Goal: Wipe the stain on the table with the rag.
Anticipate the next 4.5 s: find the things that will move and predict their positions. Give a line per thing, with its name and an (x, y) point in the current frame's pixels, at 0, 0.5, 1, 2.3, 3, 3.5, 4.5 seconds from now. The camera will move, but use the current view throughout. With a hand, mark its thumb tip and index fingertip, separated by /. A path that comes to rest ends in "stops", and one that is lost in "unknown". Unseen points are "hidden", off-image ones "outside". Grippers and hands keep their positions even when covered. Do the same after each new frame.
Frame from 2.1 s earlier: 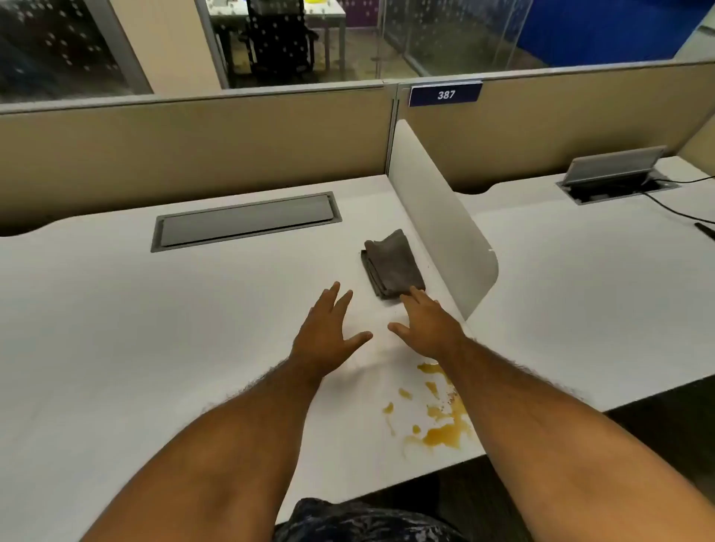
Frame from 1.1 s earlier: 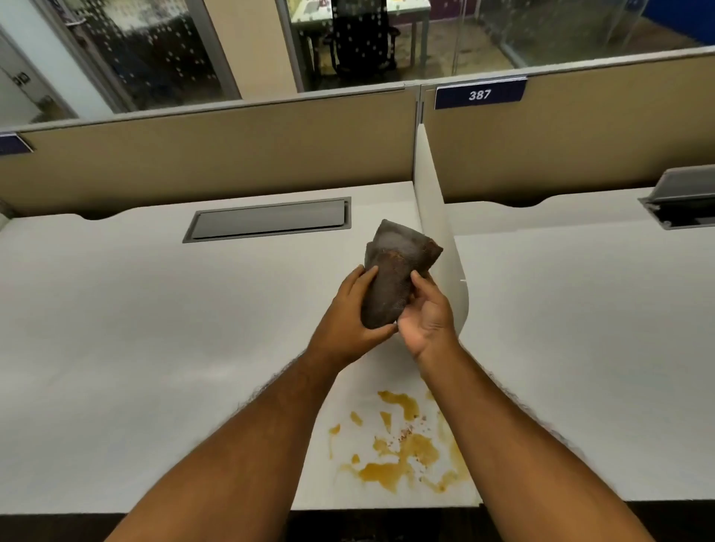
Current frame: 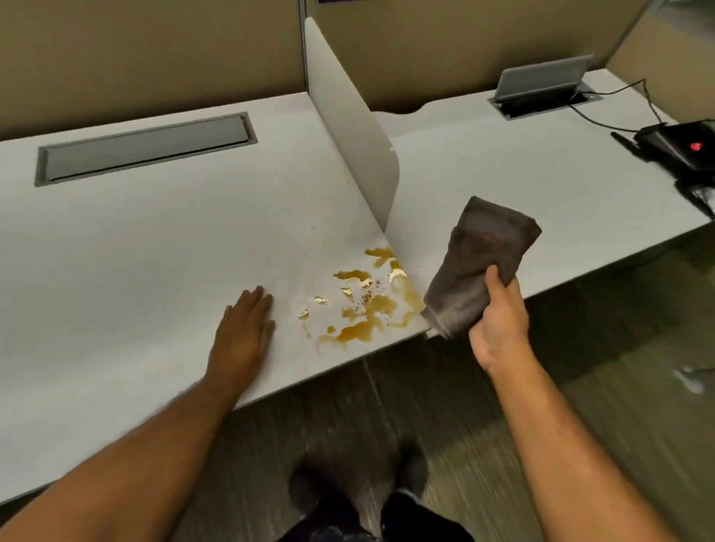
gray-brown cloth rag: (478, 264) (370, 251) (372, 301) (393, 339) (329, 314) (399, 233) (478, 265)
left hand: (269, 321)/(264, 297) (266, 326)/(257, 303) (275, 330)/(257, 303) (255, 330)/(252, 305) (246, 336)/(247, 311) (273, 325)/(257, 303) (288, 335)/(263, 312)
right hand: (485, 262)/(485, 251) (380, 275)/(377, 256) (352, 346)/(345, 307) (392, 352)/(372, 346) (334, 350)/(302, 337) (416, 246)/(403, 241) (492, 261)/(481, 258)

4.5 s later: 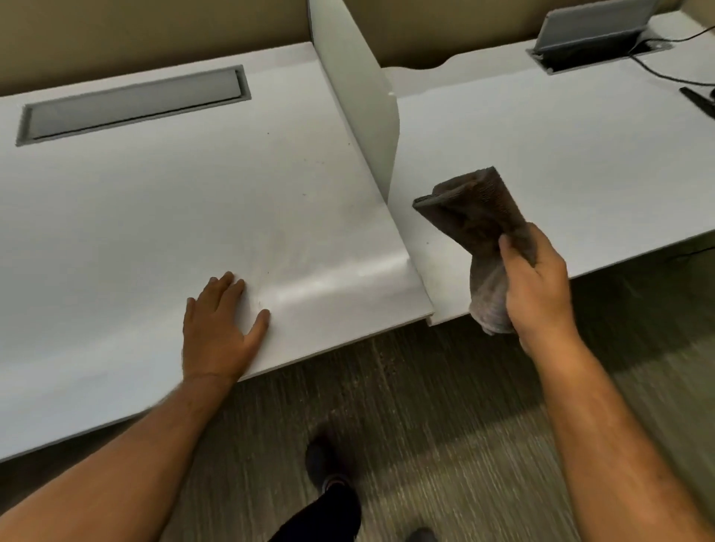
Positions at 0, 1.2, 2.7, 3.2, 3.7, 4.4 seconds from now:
gray-brown cloth rag: (487, 237) (424, 219) (436, 269) (486, 334) (443, 382) (387, 348)
left hand: (263, 314)/(239, 287) (377, 229)/(361, 205) (377, 231)/(360, 207) (384, 235)/(365, 210) (347, 305)/(359, 268) (341, 298)/(352, 266)
right hand: (506, 233)/(491, 228) (430, 225)/(419, 216) (439, 287)/(437, 280) (496, 333)/(495, 320) (448, 381)/(456, 364) (352, 362)/(367, 341)

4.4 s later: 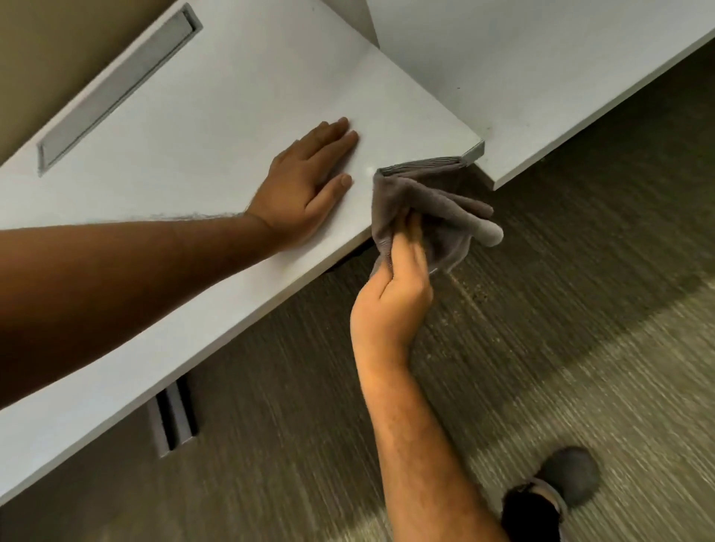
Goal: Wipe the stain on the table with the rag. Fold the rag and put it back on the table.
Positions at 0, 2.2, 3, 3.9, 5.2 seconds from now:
gray-brown cloth rag: (428, 215) (174, 47) (135, 25) (220, 19) outside
left hand: (346, 173)/(350, 131) (163, 84)/(156, 85) outside outside/(196, 12) (242, 21)/(214, 8)
right hand: (387, 249)/(398, 215) outside outside (240, 27)/outside (280, 33)/outside

